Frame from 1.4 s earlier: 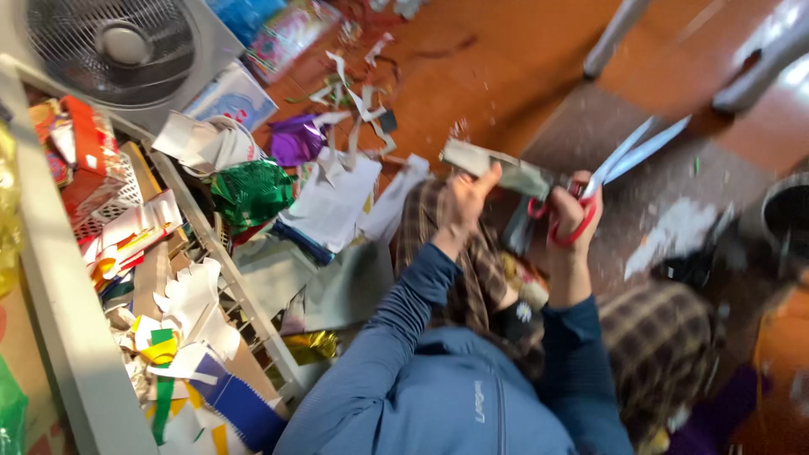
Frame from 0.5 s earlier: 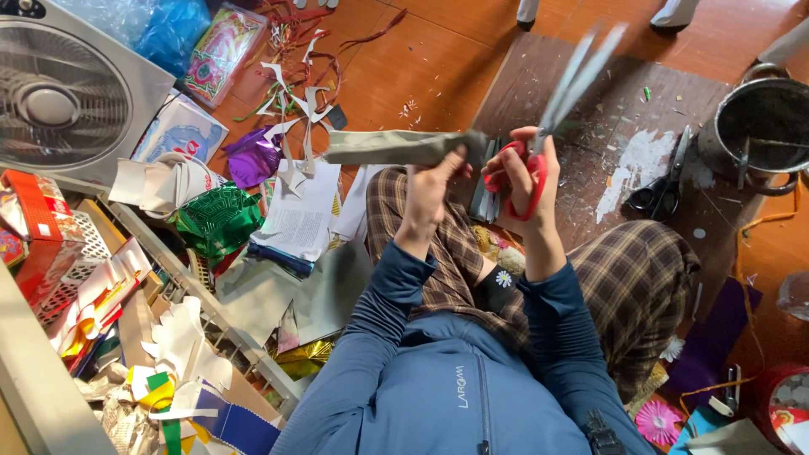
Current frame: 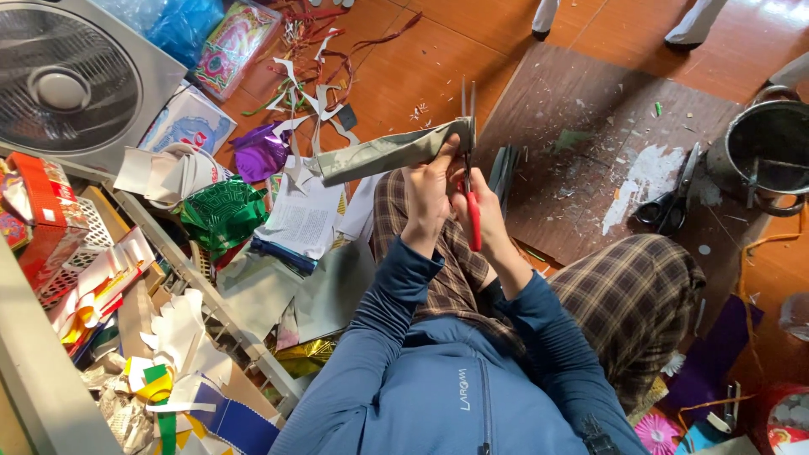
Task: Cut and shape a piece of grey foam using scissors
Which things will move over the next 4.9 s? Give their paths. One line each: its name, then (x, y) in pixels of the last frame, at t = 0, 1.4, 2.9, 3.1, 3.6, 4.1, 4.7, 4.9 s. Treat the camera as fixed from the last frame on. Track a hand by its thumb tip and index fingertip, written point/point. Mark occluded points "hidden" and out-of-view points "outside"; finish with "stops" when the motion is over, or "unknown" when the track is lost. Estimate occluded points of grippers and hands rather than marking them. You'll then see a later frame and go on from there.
red-handled scissors: (469, 171) (470, 173) (476, 199) (465, 202) (468, 185) (472, 191) (480, 191) (482, 187)
grey foam strip with wavy cut edge: (392, 152) (418, 102) (465, 111) (433, 135) (439, 128) (450, 130) (468, 134) (475, 147)
left hand: (459, 134)/(444, 128) (469, 147)/(457, 143) (460, 181)/(456, 129) (428, 119)/(435, 123) (462, 154)/(452, 151) (464, 143)/(459, 152) (473, 161)/(467, 165) (482, 168)/(470, 176)
right hand: (454, 199)/(451, 181) (450, 199)/(446, 184) (464, 203)/(459, 200) (460, 221)/(456, 212) (455, 204)/(450, 203) (457, 208)/(452, 210) (465, 209)/(461, 202) (465, 203)/(465, 193)

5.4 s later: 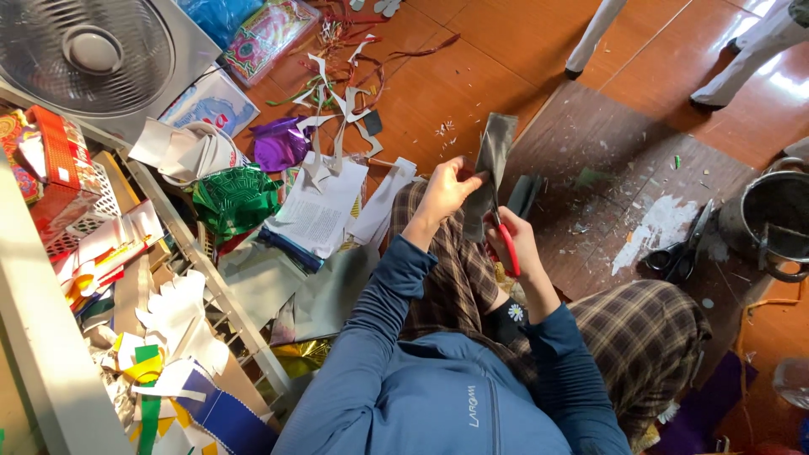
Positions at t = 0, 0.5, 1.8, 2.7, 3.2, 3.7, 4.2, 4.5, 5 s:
red-handled scissors: (497, 215) (501, 208) (509, 209) (504, 199) (507, 200) (500, 213) (496, 213) (504, 217) (507, 215)
grey foam strip with wavy cut edge: (488, 174) (490, 187) (491, 190) (496, 204) (493, 210) (477, 219) (466, 228) (469, 222) (494, 237)
left hand: (490, 177)/(481, 177) (500, 176)/(492, 175) (504, 186)/(499, 185) (508, 161)/(492, 168) (506, 158)/(500, 165) (489, 187)/(490, 179) (479, 197)/(483, 188) (480, 188)/(484, 179) (507, 190)/(500, 186)

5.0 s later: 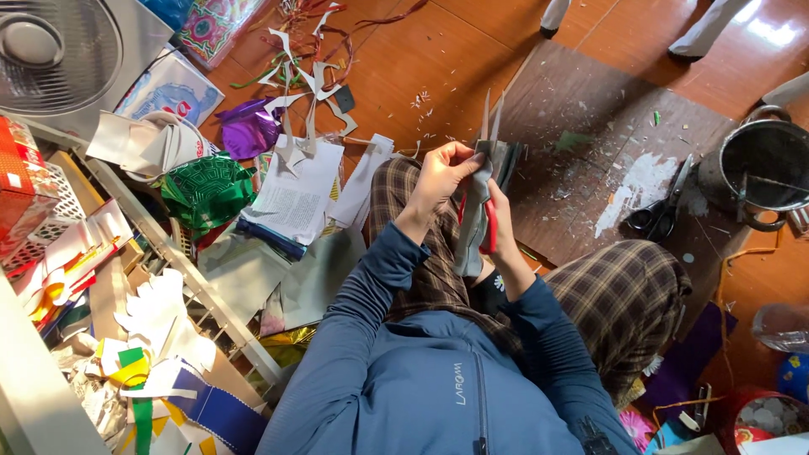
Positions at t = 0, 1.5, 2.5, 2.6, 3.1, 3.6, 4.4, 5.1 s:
red-handled scissors: (488, 183) (507, 191) (624, 220) (624, 220) (624, 220) (624, 220) (624, 220) (599, 208)
grey foam strip with wavy cut edge: (477, 206) (401, 199) (476, 206) (477, 214) (484, 208) (504, 252) (485, 247) (438, 176)
bunch of grey foam offcuts: hidden hidden (547, 218) (547, 218) (562, 210) (576, 187) (322, 105) (322, 105)
left hand: (488, 156)/(480, 152) (406, 176)/(406, 177) (482, 215)/(488, 213) (479, 209)/(489, 214) (489, 203)/(499, 213) (506, 260)/(517, 271) (496, 253)/(488, 252) (449, 169)/(449, 162)
right hand: (464, 200)/(463, 191) (492, 201)/(497, 188) (489, 245)/(488, 237) (507, 229)/(507, 229) (555, 226)/(557, 222) (588, 197)/(585, 187) (564, 201)/(571, 192) (593, 201)/(614, 185)

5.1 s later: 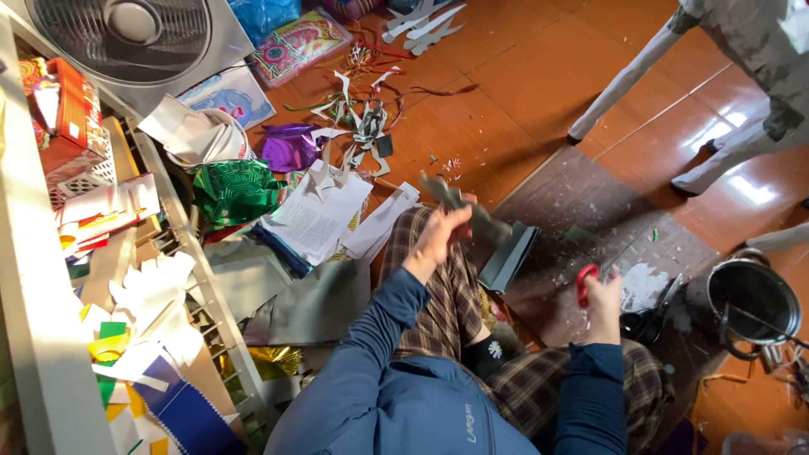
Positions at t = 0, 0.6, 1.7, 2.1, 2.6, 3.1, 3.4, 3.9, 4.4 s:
red-handled scissors: (592, 278) (509, 273) (519, 264) (513, 265) (421, 243) (483, 241) (507, 249) (540, 243) (510, 240)
grey foam strip with wavy cut edge: (465, 210) (475, 196) (506, 210) (500, 213) (387, 187) (402, 185) (444, 210) (513, 214) (477, 230)
left hand: (477, 206)/(476, 201) (481, 193)/(477, 198) (518, 226)/(510, 219) (511, 230)/(505, 227) (378, 179)/(372, 184) (400, 186)/(392, 188) (455, 213)/(441, 207) (459, 266)/(462, 253) (480, 237)/(486, 226)
right hand: (585, 273)/(604, 264) (488, 282)/(491, 260) (493, 270)/(492, 261) (494, 279)/(493, 269) (407, 250)/(409, 242) (459, 243)/(462, 234) (471, 245)/(494, 227) (500, 234)/(518, 221) (482, 258)/(489, 231)

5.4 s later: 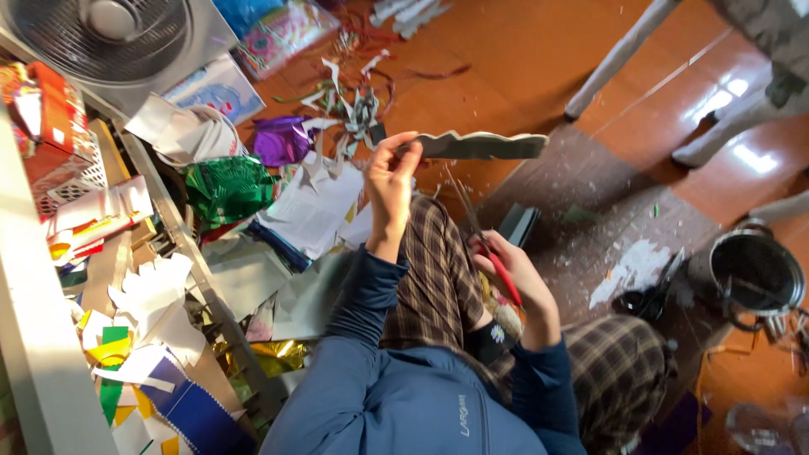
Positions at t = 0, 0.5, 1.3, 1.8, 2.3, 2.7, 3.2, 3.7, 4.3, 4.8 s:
red-handled scissors: (484, 243) (484, 234) (487, 231) (471, 236) (376, 239) (561, 262) (608, 298) stops
grey foam strip with wavy cut edge: (474, 147) (535, 199) (521, 196) (490, 213) (365, 202) (302, 198) (450, 240) (498, 248) (503, 266) (740, 360)
left hand: (417, 146)/(413, 137) (477, 195)/(475, 185) (488, 196)/(480, 199) (461, 196)/(457, 194) (328, 192)/(328, 186) (309, 195)/(307, 194) (433, 206)/(442, 196) (478, 234)/(480, 224) (465, 236)/(463, 235) (477, 272)/(482, 277)
right hand: (471, 260)/(469, 244) (469, 246)/(468, 240) (469, 241)/(466, 236) (458, 249)/(455, 241) (366, 248)/(376, 239) (550, 260)/(561, 260) (526, 246)/(521, 240) (488, 290)/(491, 273) (497, 294)/(498, 290) (687, 402)/(692, 396)

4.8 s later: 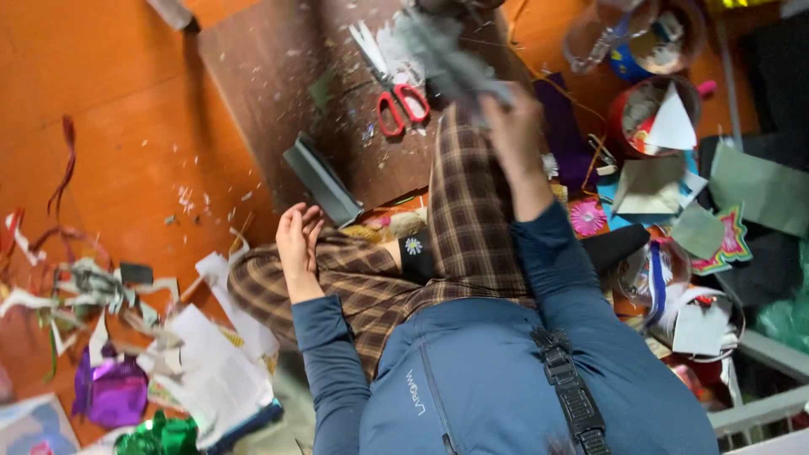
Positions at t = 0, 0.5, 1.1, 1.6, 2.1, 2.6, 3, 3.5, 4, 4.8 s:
grey foam strip with wavy cut edge: (449, 61) (568, 64) (552, 23) (474, 42) stops
straight folded grey foam strip: (322, 182) (322, 182) (322, 182) (312, 176) (286, 176) (277, 182) (280, 192) (296, 199) (305, 201) (304, 189)
left hand: (293, 211)/(302, 206) (314, 199)/(318, 193) (329, 183)/(303, 191) (311, 185)/(307, 187) (294, 199)/(295, 199) (287, 195)/(273, 182) (275, 197)/(276, 188) (287, 203)/(294, 198) (290, 196)/(301, 201) (308, 210)/(318, 214)
right hand: (487, 98)/(486, 87) (570, 72)/(570, 70) (561, 34)/(558, 37) (430, 72)/(420, 68) (291, 189)/(295, 189) (266, 181)/(274, 190) (267, 174)/(276, 176) (280, 170)/(291, 169) (279, 165)/(286, 157) (275, 138)/(287, 133)

